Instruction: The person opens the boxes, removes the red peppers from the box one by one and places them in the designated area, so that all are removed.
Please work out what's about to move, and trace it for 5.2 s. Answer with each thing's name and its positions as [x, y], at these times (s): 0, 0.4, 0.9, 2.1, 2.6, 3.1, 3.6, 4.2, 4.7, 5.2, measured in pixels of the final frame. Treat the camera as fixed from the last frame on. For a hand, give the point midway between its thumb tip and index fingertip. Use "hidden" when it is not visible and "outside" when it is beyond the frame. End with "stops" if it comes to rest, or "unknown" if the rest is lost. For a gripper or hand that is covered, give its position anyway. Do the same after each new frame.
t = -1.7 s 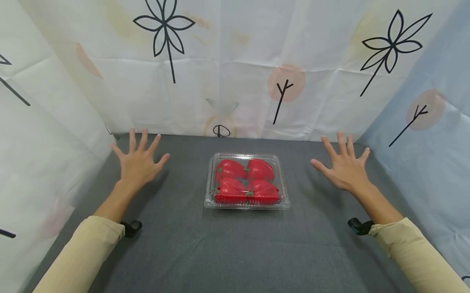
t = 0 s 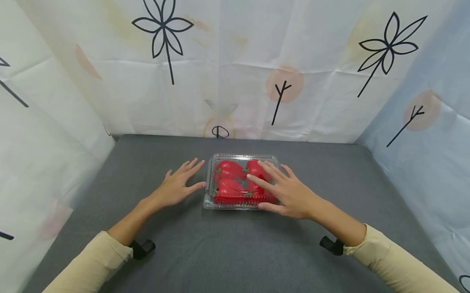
left hand: [202, 173] [204, 180] [204, 183] [205, 193] stops
right hand: [254, 193] [243, 205] [234, 212] [227, 211] [226, 211] [226, 212] [226, 211] [227, 210] [228, 211] [240, 200]

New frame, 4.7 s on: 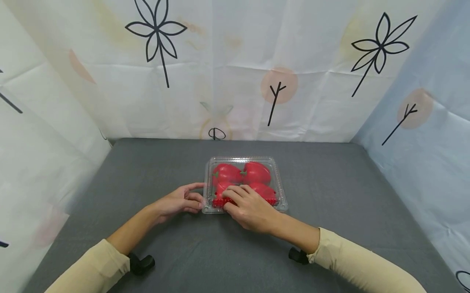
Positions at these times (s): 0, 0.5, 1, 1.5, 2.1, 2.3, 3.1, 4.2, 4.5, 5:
right hand: [225, 213] [236, 202] [259, 192] [261, 196] [267, 196] [267, 195] [267, 197] [271, 182] [276, 167] [283, 145]

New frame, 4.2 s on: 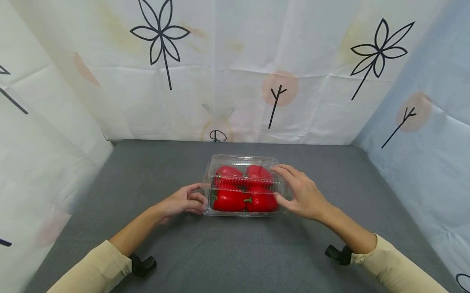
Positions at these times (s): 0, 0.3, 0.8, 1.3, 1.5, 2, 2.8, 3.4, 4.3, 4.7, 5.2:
right hand: [272, 183] [277, 169] [284, 147] [280, 138] [277, 139] [274, 147] [272, 158] [269, 181] [262, 208] stops

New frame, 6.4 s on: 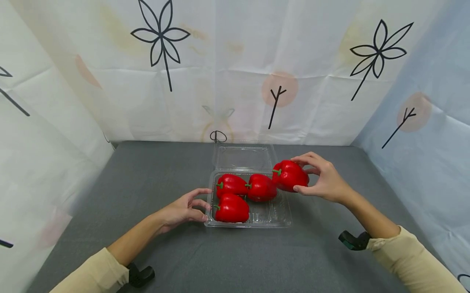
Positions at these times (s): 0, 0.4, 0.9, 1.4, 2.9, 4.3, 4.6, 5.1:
red bell pepper: [290, 176] [311, 163] [330, 166] [332, 172] stops
red bell pepper: [261, 188] [261, 188] [261, 188] [261, 188] [261, 188] [261, 188] [263, 184] [281, 172]
right hand: [293, 175] [315, 160] [334, 161] [336, 167] [264, 180] [259, 185] [262, 182] [280, 170]

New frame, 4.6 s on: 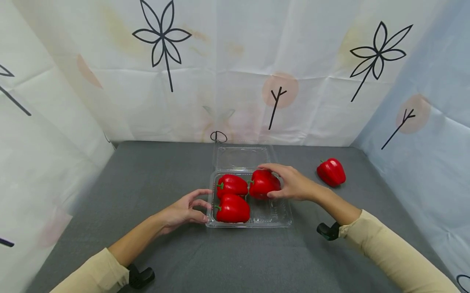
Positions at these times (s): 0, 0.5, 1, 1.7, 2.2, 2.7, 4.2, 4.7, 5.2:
red bell pepper: [264, 185] [281, 172] [298, 167] [305, 172] stops
right hand: [263, 182] [281, 170] [299, 164] [306, 170] [306, 171] [304, 170] [246, 200] [236, 207] [231, 209]

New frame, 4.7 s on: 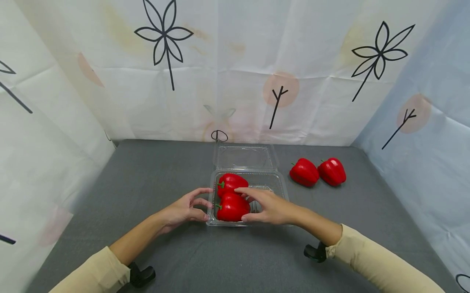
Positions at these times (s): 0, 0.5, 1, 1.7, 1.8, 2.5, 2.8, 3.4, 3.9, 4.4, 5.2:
red bell pepper: [234, 208] [234, 208] [233, 208] [241, 205] [248, 204] [292, 190] [305, 193] [323, 196] [337, 198] [339, 197] [336, 194]
right hand: [237, 206] [232, 207] [232, 207] [241, 203] [248, 202] [294, 192] [308, 195] [326, 197] [340, 198] [344, 195] [333, 187]

